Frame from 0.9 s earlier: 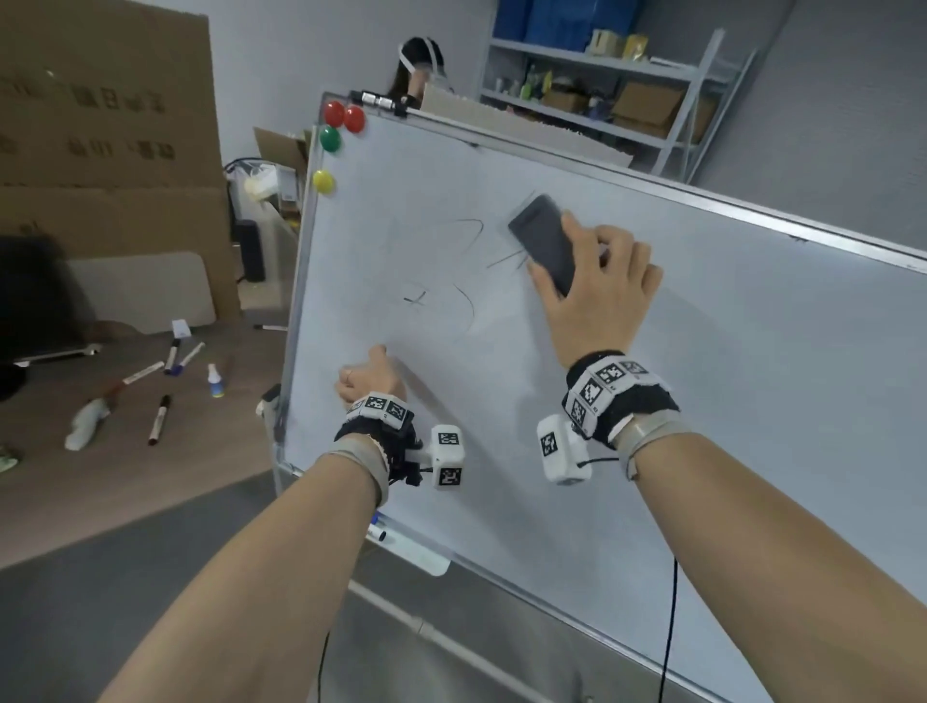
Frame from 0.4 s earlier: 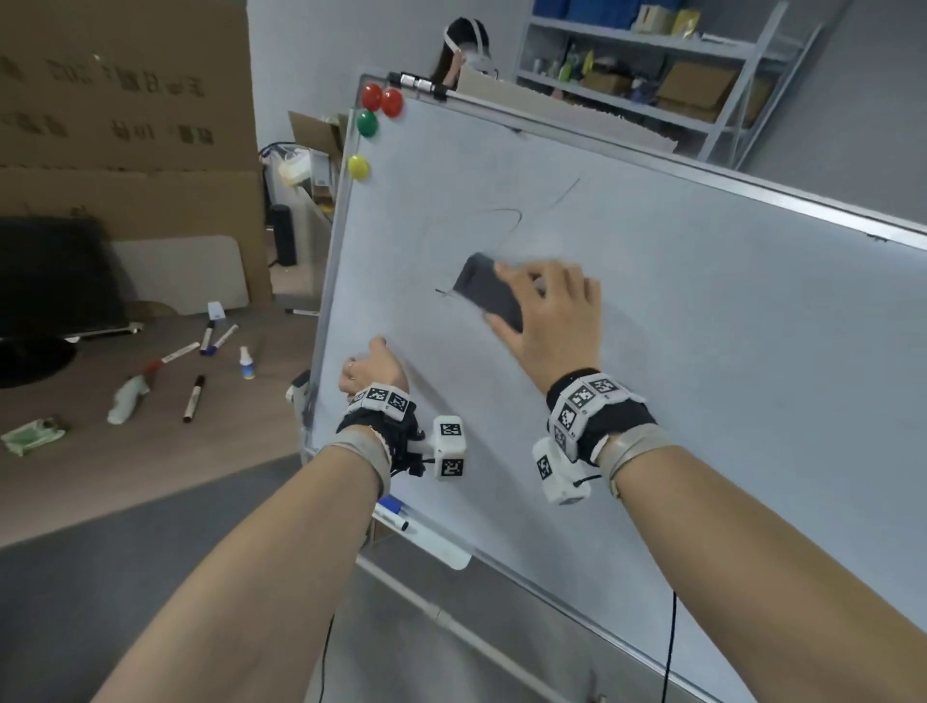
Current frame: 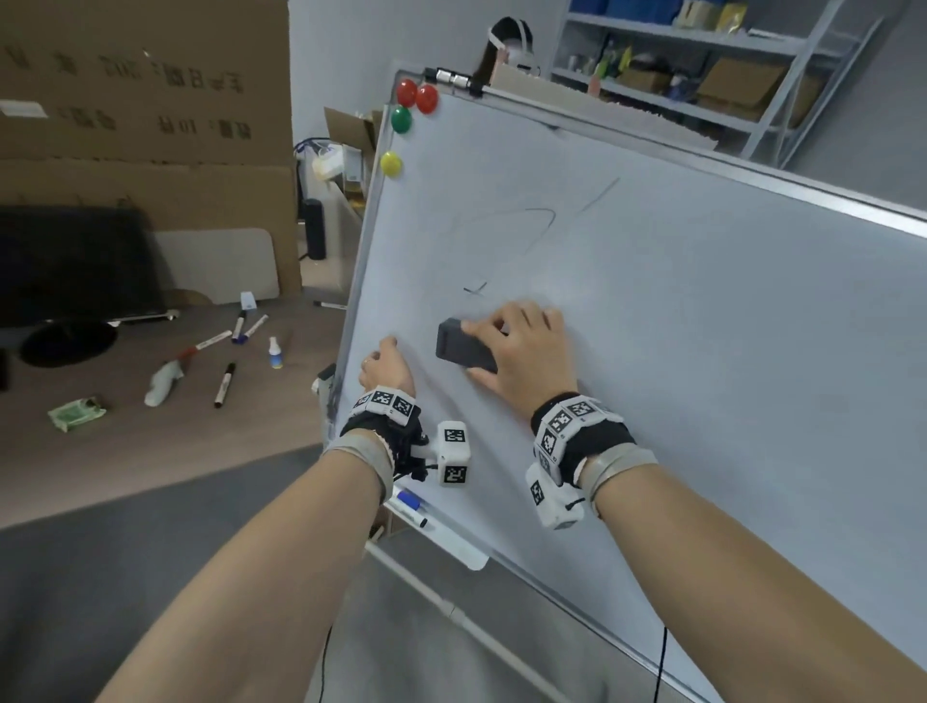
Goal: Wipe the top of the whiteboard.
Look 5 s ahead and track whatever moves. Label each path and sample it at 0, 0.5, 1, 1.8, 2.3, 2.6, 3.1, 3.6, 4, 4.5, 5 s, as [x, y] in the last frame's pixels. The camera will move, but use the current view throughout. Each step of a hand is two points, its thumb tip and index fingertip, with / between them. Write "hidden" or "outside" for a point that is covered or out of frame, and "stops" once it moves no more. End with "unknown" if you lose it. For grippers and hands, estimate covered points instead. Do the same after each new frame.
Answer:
dark gray whiteboard eraser: [477, 346] [494, 233] [442, 274] [403, 295] [468, 218] [460, 224] [420, 252] [538, 183] [612, 192] [531, 160] [469, 192]
left hand: [391, 336]/[387, 350] [382, 325]/[385, 343] [333, 314]/[320, 326] [336, 232]/[350, 269] [337, 230]/[347, 276] [341, 252]/[334, 289] [357, 224]/[368, 254] [364, 201]/[361, 224] [370, 204]/[366, 221] [352, 206]/[373, 234] [328, 225]/[364, 260]
right hand: [476, 369]/[477, 325] [485, 259]/[502, 209] [438, 298]/[451, 253] [400, 320]/[408, 278] [454, 239]/[491, 206] [448, 249]/[483, 214] [409, 275]/[435, 237] [514, 200]/[564, 177] [579, 201]/[636, 195] [508, 179]/[555, 153] [453, 212]/[490, 179]

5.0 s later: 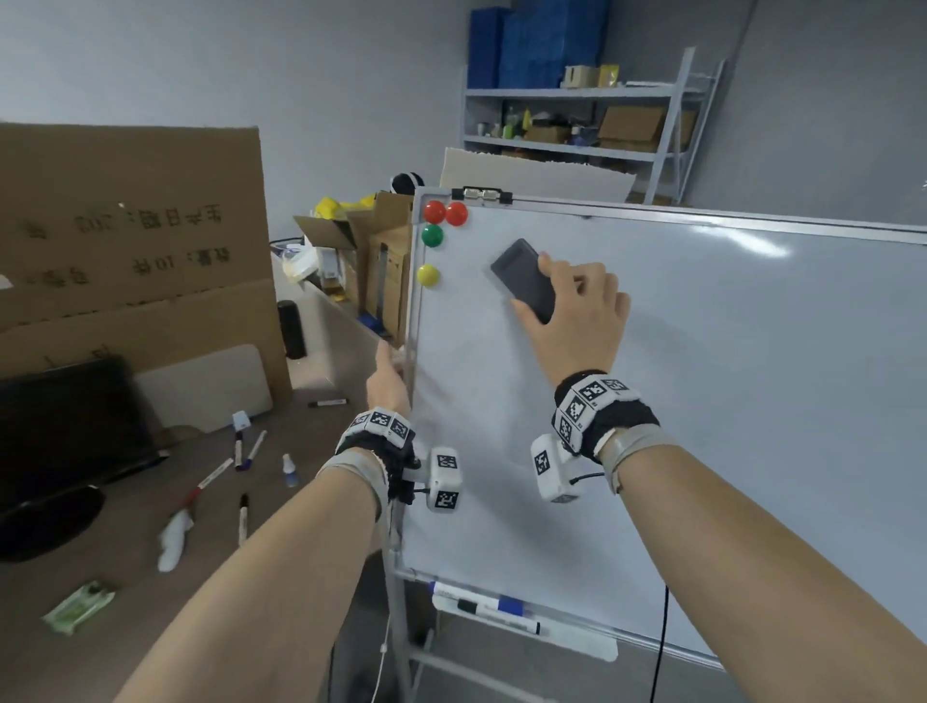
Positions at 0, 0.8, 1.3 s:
dark gray whiteboard eraser: [529, 281] [465, 384] [536, 541]
left hand: [385, 338]/[413, 361] [386, 391]/[422, 419] [422, 455]/[387, 451]
right hand: [517, 302]/[547, 266] [464, 410]/[473, 366] [531, 568]/[543, 523]

